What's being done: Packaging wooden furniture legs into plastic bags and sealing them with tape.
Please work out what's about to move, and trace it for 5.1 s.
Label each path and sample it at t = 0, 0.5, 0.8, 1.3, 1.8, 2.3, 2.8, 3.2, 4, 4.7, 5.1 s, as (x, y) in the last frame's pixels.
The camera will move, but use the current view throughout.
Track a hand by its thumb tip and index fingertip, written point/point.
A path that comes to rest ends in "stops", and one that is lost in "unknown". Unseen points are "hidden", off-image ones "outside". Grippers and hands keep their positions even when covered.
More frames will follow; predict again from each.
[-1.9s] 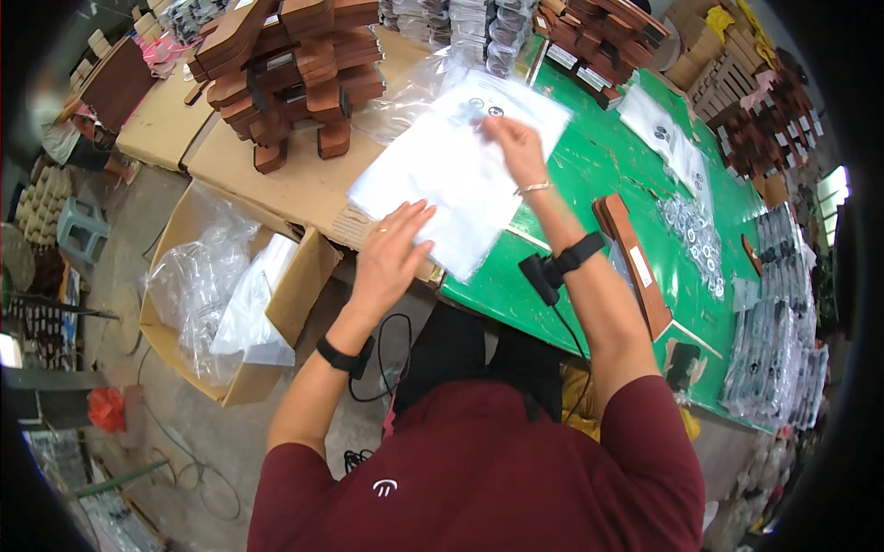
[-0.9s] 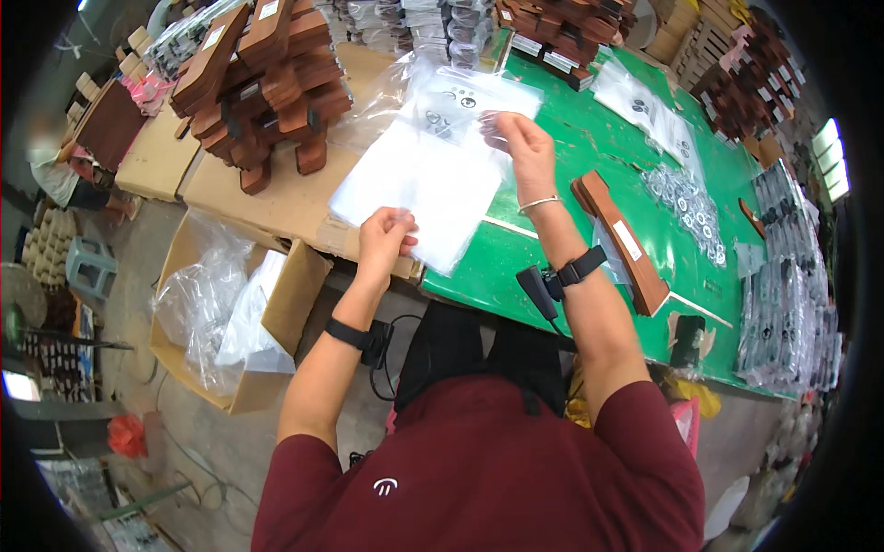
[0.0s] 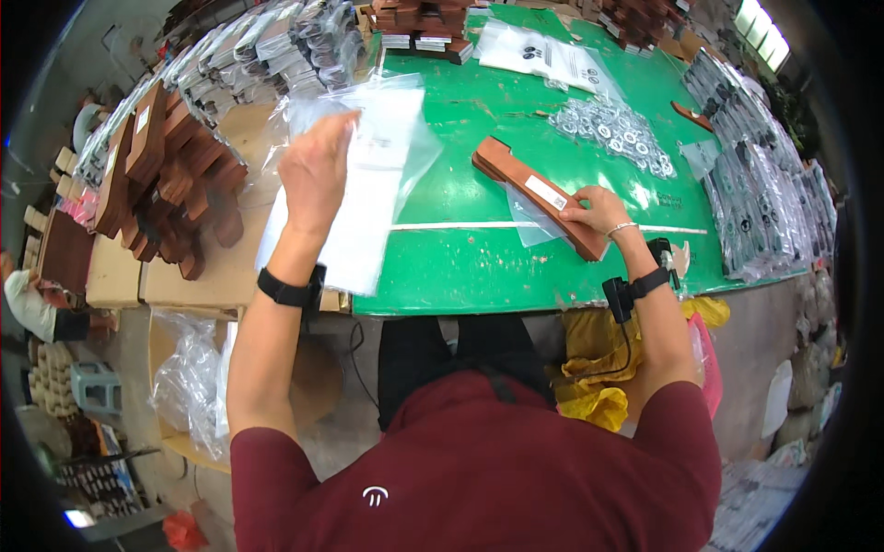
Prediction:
brown wooden furniture leg with white label: (540, 196) (514, 206) (532, 216) (521, 327) (479, 259) (486, 245) (483, 249) (472, 249) (425, 231) (395, 246) (420, 249)
clear plastic bag with warning symbols: (376, 145) (398, 177) (405, 195) (443, 191) (484, 217) (496, 231) (501, 231) (498, 234) (483, 201) (449, 216) (445, 215)
left hand: (350, 134)/(359, 117) (371, 233)/(375, 216) (392, 249)/(404, 229) (459, 229)/(456, 222) (519, 314)/(532, 290) (437, 224)/(415, 190) (483, 273)/(474, 243) (471, 203)/(462, 182) (383, 181)/(395, 178) (352, 203)/(359, 195) (320, 244)/(317, 208)
right hand: (558, 221)/(574, 206) (532, 236)/(553, 201) (555, 244)/(567, 207) (548, 364)/(537, 331) (495, 300)/(482, 294) (488, 284)/(485, 247) (491, 298)/(500, 252) (483, 300)/(492, 250) (585, 243)/(569, 195) (553, 248)/(575, 170) (518, 233)/(513, 225)

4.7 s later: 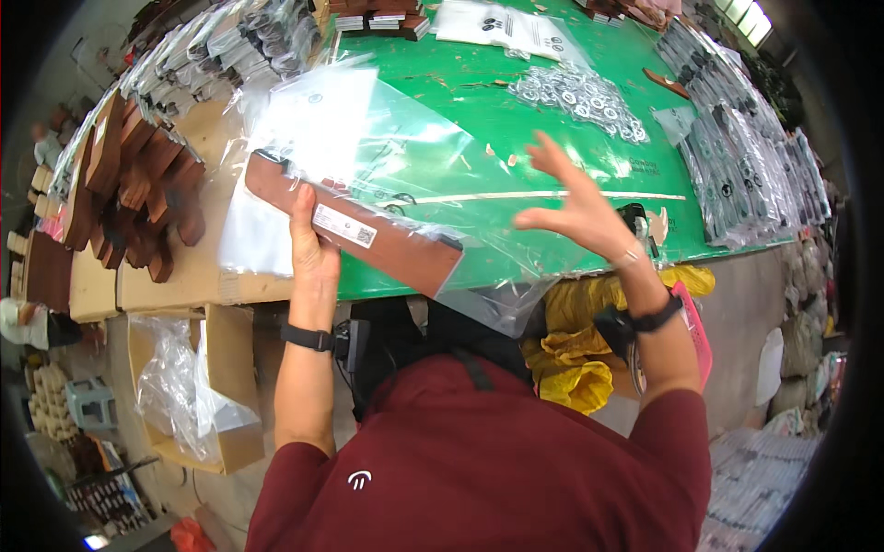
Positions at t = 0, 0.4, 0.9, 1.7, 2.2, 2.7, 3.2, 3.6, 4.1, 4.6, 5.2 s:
brown wooden furniture leg with white label: (354, 228) (379, 229) (412, 180) (427, 186) stops
clear plastic bag with warning symbols: (407, 193) (396, 192) (434, 166) (464, 210) (464, 210) (464, 210) (472, 209) (467, 210) (455, 215) (469, 219) (454, 218)
small packet of metal washers: hidden hidden hidden hidden (549, 97) (614, 186) (580, 199) (568, 215) hidden hidden (444, 228)
left hand: (305, 187)/(316, 178) (274, 231)/(274, 194) (349, 199)/(341, 189) (441, 269)/(469, 226) (737, 348)/(766, 284) (516, 222)/(525, 158) (568, 209)/(582, 180) (567, 203)/(568, 196) (582, 205)/(587, 198) (483, 219)/(495, 207) (494, 247)/(515, 224)
right hand: (517, 221)/(540, 139) (474, 206)/(469, 198) (502, 154)/(501, 142) (553, 125)/(548, 107) (550, 106)/(546, 101) (617, 186)/(610, 182) (584, 187)/(574, 187) (563, 211)/(555, 215) (543, 207)/(532, 204) (594, 170)/(562, 178) (528, 184)/(537, 143)

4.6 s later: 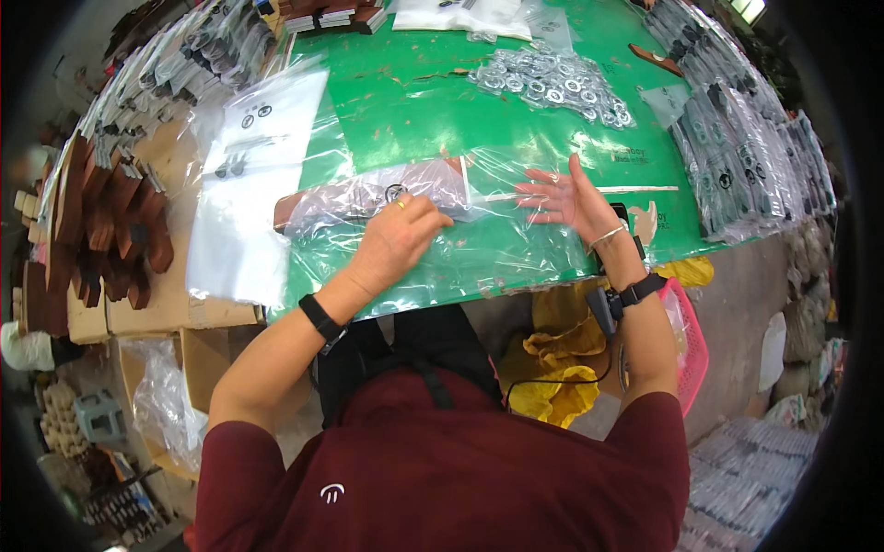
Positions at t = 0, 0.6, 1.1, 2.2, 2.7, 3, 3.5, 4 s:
clear plastic bag with warning symbols: (421, 228) (410, 225) (426, 221) (394, 226) (394, 222) (387, 231) (401, 235) (393, 235)
left hand: (433, 228)/(445, 215) (452, 255)/(473, 228) (459, 255)/(481, 228) (473, 257)/(489, 230) (420, 266)/(426, 255) (422, 182)/(439, 163) (432, 183)/(436, 164) (427, 216)/(437, 157)
right hand: (561, 161)/(527, 172) (479, 187)/(486, 138) (527, 165)/(549, 133) (446, 180)/(457, 167) (430, 201)/(428, 179) (414, 220)/(412, 207) (496, 242)/(518, 225) (517, 281)/(509, 264)

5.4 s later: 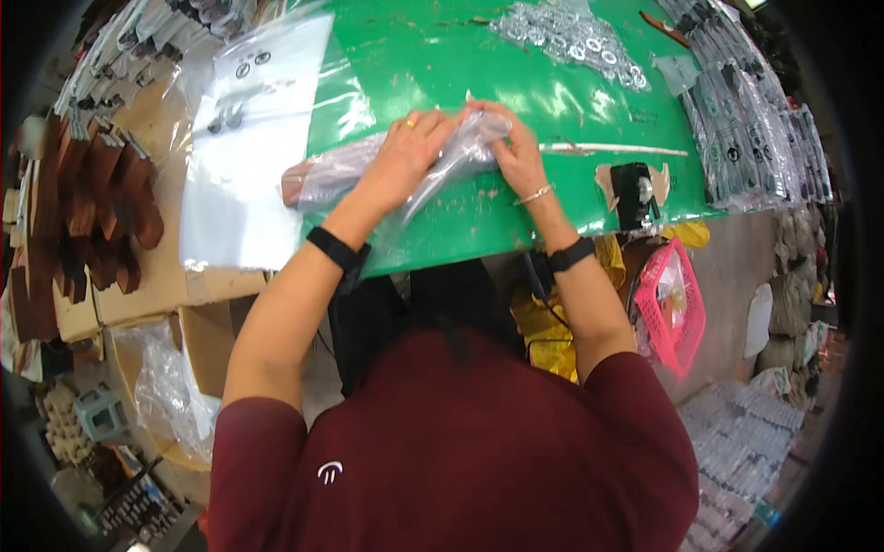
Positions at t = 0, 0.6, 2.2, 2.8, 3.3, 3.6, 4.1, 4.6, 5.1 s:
brown wooden furniture leg with white label: (389, 159) (392, 165) (391, 168) (388, 168) (397, 173) (417, 189) (435, 216) (437, 216) (451, 212)
clear plastic bag with warning symbols: (407, 172) (399, 168) (398, 172) (394, 171) (406, 177) (419, 193) (433, 220) (438, 221) (453, 217)
left hand: (440, 159)/(464, 119) (346, 217)/(348, 200) (467, 142)/(453, 146) (460, 133)/(445, 139) (461, 140)/(464, 138) (489, 165)/(492, 150) (505, 206)/(512, 189) (503, 207)/(519, 202) (521, 220)/(529, 200)
right hand: (485, 137)/(475, 116) (483, 152)/(479, 137) (482, 150)/(495, 150) (480, 135)/(485, 143) (486, 134)/(488, 133) (514, 157)/(518, 157) (532, 200)/(525, 192) (542, 186)/(540, 172) (626, 215)/(651, 206)

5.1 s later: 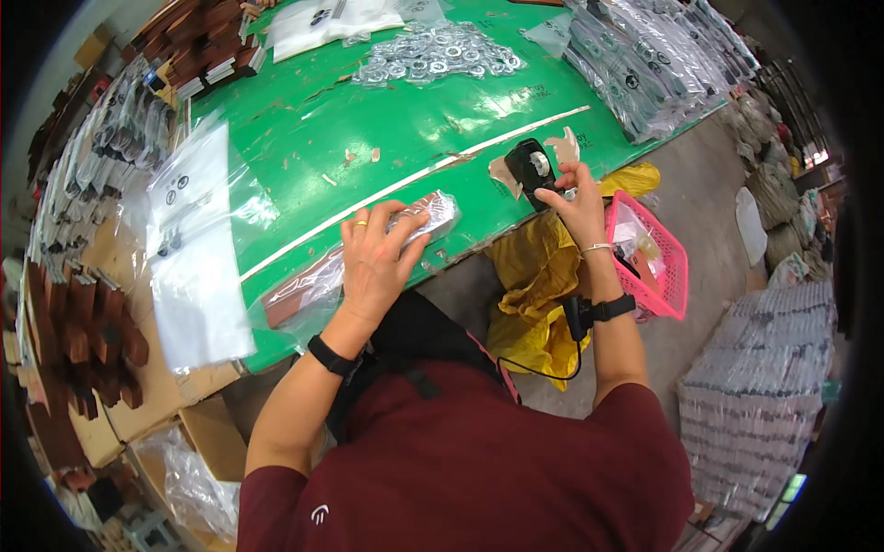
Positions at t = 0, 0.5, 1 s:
right hand: (541, 189)/(565, 168) (565, 199)/(575, 185) (555, 205)/(557, 204)

